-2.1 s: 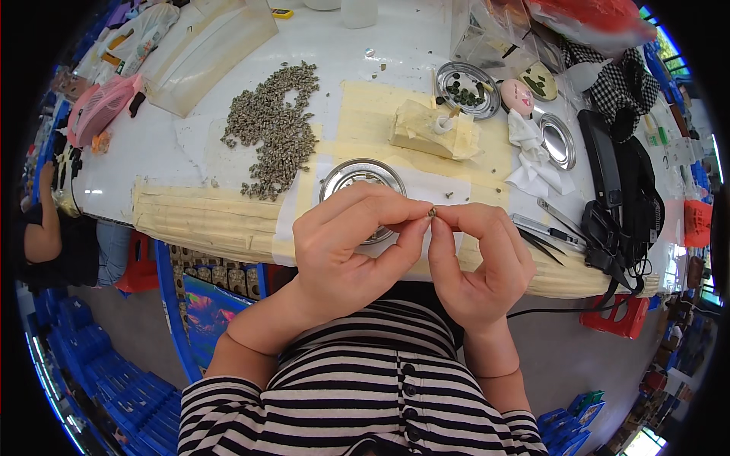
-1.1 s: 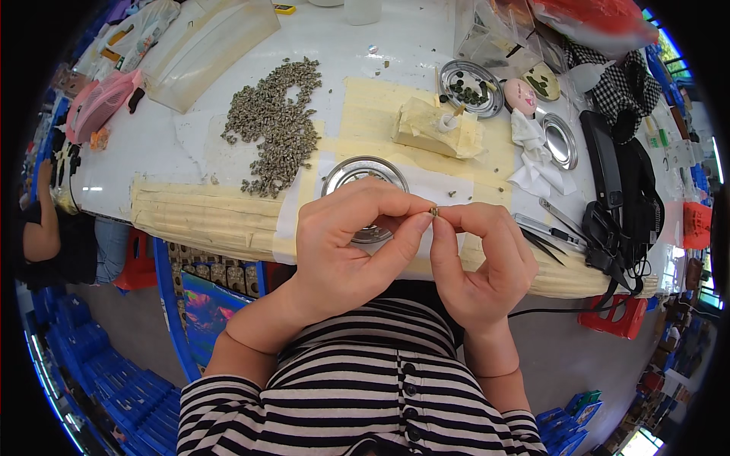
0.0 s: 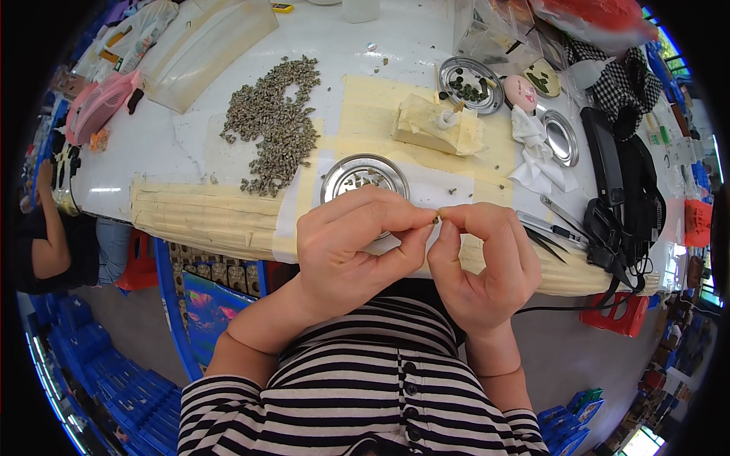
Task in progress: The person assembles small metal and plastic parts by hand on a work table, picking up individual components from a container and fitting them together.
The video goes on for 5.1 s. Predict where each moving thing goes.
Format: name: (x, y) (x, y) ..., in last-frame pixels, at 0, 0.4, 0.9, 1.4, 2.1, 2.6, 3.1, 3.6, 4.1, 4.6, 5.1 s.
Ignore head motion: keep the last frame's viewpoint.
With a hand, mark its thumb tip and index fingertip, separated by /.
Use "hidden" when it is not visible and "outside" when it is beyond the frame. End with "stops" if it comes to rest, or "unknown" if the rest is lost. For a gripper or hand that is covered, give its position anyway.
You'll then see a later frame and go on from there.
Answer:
small metal component: (437, 219) (447, 169) (427, 130) (421, 128) (411, 127) (420, 171) (414, 179) (433, 200) (420, 209) (429, 214) (425, 212)
left hand: (415, 226)/(423, 211) (433, 184)/(433, 165) (413, 149)/(412, 135) (414, 130)/(418, 125) (404, 142)/(404, 124) (403, 182)/(414, 165) (399, 192)/(407, 173) (417, 212)/(425, 195) (404, 227)/(411, 204) (413, 221)/(425, 206) (411, 220)/(419, 204)
right hand: (444, 219)/(451, 212) (469, 190)/(469, 178) (508, 236)/(498, 216) (458, 315)/(457, 308) (383, 232)/(388, 210) (421, 287)/(427, 287) (451, 222)/(453, 210) (445, 235)/(456, 217) outside (446, 251)/(465, 235) (458, 238)/(475, 224)

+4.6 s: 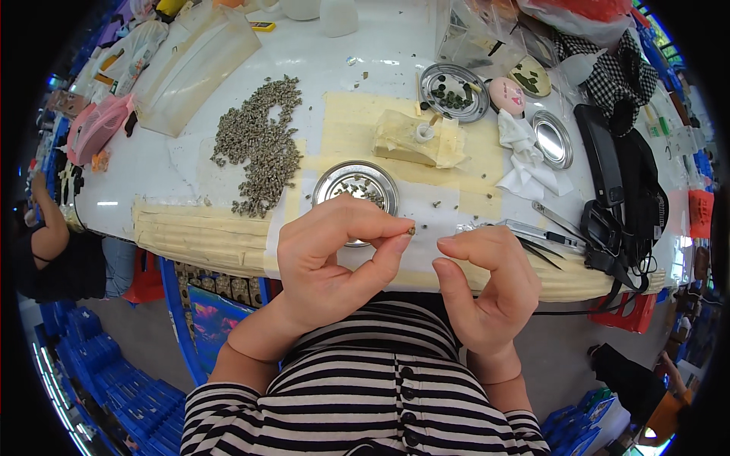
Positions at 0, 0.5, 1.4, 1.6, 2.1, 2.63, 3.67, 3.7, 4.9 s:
small metal component: (411, 230) (407, 229) hidden hidden (420, 219) (417, 221) (409, 217) (408, 217) (423, 234)
right hand: (429, 266)/(447, 251) (440, 254)/(455, 240) (424, 238)/(434, 231) (424, 238)/(433, 231) (426, 223)/(434, 213) (422, 225)/(427, 217) (424, 233)/(417, 213) (423, 234)/(416, 213) (424, 239)/(433, 232)

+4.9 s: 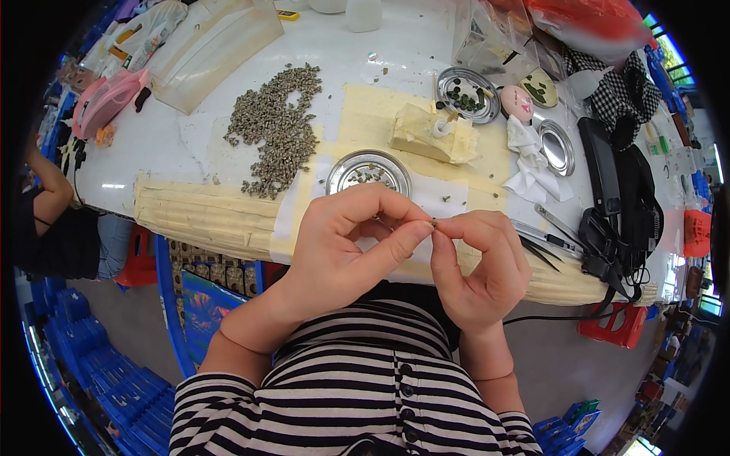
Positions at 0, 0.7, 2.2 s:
right hand: (434, 230)/(445, 222) (430, 241)/(435, 222) (435, 247)/(441, 231)

